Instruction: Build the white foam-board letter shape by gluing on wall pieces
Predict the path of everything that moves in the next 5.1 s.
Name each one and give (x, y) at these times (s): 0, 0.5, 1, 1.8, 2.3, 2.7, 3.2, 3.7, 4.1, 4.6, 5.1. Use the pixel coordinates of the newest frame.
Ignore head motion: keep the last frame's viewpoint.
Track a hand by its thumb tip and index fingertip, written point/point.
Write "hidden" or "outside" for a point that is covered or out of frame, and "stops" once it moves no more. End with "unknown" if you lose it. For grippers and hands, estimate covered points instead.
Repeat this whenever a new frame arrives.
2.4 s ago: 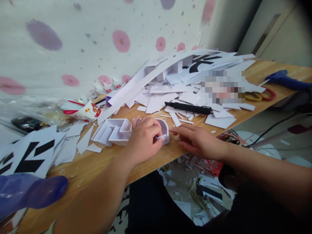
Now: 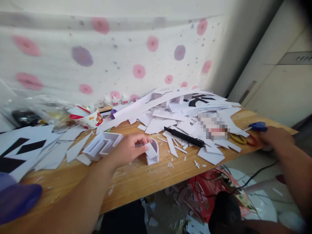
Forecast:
blue hot glue gun: (260, 127) (291, 116) (194, 158) (166, 155) (164, 151) (167, 149) (169, 150) (153, 142) (146, 146) (147, 132) (141, 135)
small white foam-board wall piece: (151, 150) (139, 131) (148, 143) (130, 184) (134, 180) (141, 180) (140, 167) (138, 154) (137, 143) (140, 148) (142, 149)
left hand: (149, 146)/(144, 149) (136, 128)/(135, 131) (146, 137)/(142, 140) (138, 179)/(131, 182) (143, 178)/(136, 179) (149, 172)/(144, 173) (150, 168)/(146, 169) (154, 165)/(154, 163) (140, 135)/(138, 142) (143, 138)/(140, 144) (143, 138)/(141, 144)
right hand: (257, 131)/(259, 135) (255, 119)/(253, 122) (195, 160)/(193, 156) (165, 160)/(164, 155) (165, 157)/(162, 152) (167, 155)/(164, 150) (168, 156)/(164, 150) (161, 145)/(160, 140) (157, 144)/(158, 140) (150, 137)/(151, 130) (148, 139)/(149, 131)

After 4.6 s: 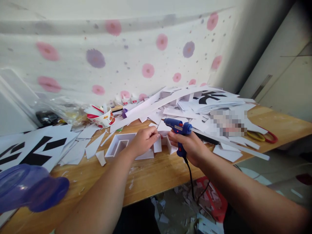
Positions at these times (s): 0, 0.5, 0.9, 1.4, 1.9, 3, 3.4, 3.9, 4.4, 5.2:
blue hot glue gun: (178, 126) (174, 129) (205, 126) (228, 154) (220, 155) (194, 136) (187, 128) (182, 128) (181, 129) (228, 144)
small white foam-board wall piece: (157, 144) (158, 145) (158, 145) (179, 149) (183, 152) (207, 200) (204, 191) (203, 188) (201, 188) (177, 142)
left hand: (159, 134)/(157, 140) (159, 135)/(157, 140) (160, 135)/(158, 140) (176, 142)/(170, 143) (177, 147)/(174, 147) (205, 192)/(198, 190) (198, 181)/(196, 183) (198, 181)/(195, 181) (197, 182)/(195, 184) (170, 138)/(168, 141)
right hand: (168, 133)/(167, 127) (166, 135)/(165, 127) (191, 133)/(188, 133) (219, 166)/(212, 167) (208, 165)/(210, 167) (193, 143)/(179, 142) (203, 151)/(199, 134) (223, 147)/(226, 145) (224, 142)/(227, 155) (215, 153)/(209, 156)

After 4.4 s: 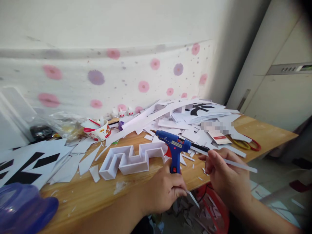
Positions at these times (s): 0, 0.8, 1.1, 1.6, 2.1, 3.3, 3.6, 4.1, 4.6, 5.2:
blue hot glue gun: (174, 141) (211, 154) (205, 157) (203, 159) (203, 160) (217, 159) stops
small white foam-board wall piece: (193, 199) (170, 154) (172, 157) (171, 157) (170, 155) (167, 149) stops
left hand: (188, 193)/(188, 196) (162, 151)/(162, 153) (166, 153)/(165, 155) (166, 154)/(166, 155) (164, 153)/(164, 154) (160, 149)/(159, 149) (163, 151)/(162, 152) stops
right hand: (208, 153)/(212, 165) (201, 163)/(198, 167) (195, 168)/(197, 173) (193, 169)/(195, 172) (194, 169)/(199, 175) (206, 169)/(205, 174) (207, 169)/(203, 170) (207, 168)/(204, 169) (205, 169)/(204, 170) (205, 169)/(207, 173)

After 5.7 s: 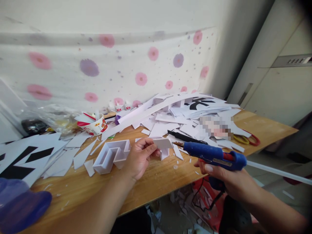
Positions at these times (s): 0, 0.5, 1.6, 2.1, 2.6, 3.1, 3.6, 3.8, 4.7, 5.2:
blue hot glue gun: (215, 155) (217, 156) (199, 166) (199, 166) (209, 161) (202, 167) (210, 162) (212, 160) (283, 118) (272, 124)
small white foam-board wall piece: (162, 144) (161, 141) (159, 139) (160, 139) (161, 140) (160, 140) (161, 140) (161, 140) (165, 147) (166, 149)
left hand: (159, 145)/(154, 145) (158, 144)/(153, 145) (158, 145)/(158, 146) (158, 145)/(158, 147) (158, 147)/(157, 148) (158, 146)/(158, 148) (157, 147)/(157, 147) (158, 148)/(157, 147) (160, 150)/(159, 150) (162, 151)/(156, 153)
right hand: (203, 166)/(202, 166) (203, 167)/(200, 164) (184, 173)/(189, 177) (183, 172)/(195, 178) (190, 167)/(197, 172) (185, 172)/(197, 180) (189, 167)/(197, 174) (192, 165)/(200, 172) (271, 117)/(257, 126) unknown

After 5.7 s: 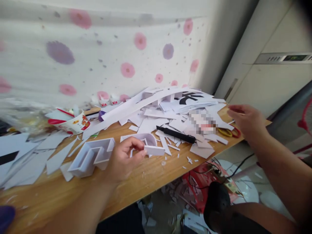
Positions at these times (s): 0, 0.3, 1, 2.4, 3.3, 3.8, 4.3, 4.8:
small white foam-board wall piece: (155, 151) (154, 162) (156, 150) (153, 151) stops
left hand: (145, 150)/(143, 149) (149, 156)/(150, 157) (138, 141)/(144, 141) (137, 148)/(149, 147) (140, 146)/(149, 148) (144, 147)/(149, 147) stops
right hand: (227, 109)/(223, 108) (168, 153)/(164, 145) (162, 145)/(161, 144) (158, 145)/(155, 148) (154, 147)/(153, 148) stops

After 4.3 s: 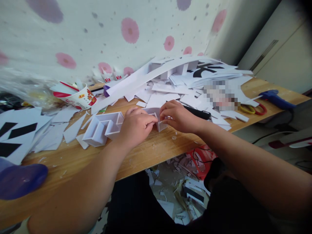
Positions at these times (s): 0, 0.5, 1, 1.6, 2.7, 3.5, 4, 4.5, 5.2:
left hand: (152, 120)/(158, 123) (152, 120)/(158, 123) (153, 132)/(157, 136) (152, 130)/(158, 131) (153, 131)/(155, 132) (153, 130)/(155, 132) (153, 132)/(156, 133) (155, 132)/(159, 136) (156, 134)/(158, 132)
right hand: (163, 120)/(162, 123) (163, 120)/(161, 123) (163, 120)/(163, 123) (171, 113)/(165, 112) (166, 120)/(165, 117) (176, 123)/(163, 119) (171, 121)/(164, 118) (170, 121)/(162, 117) (166, 119)/(162, 115)

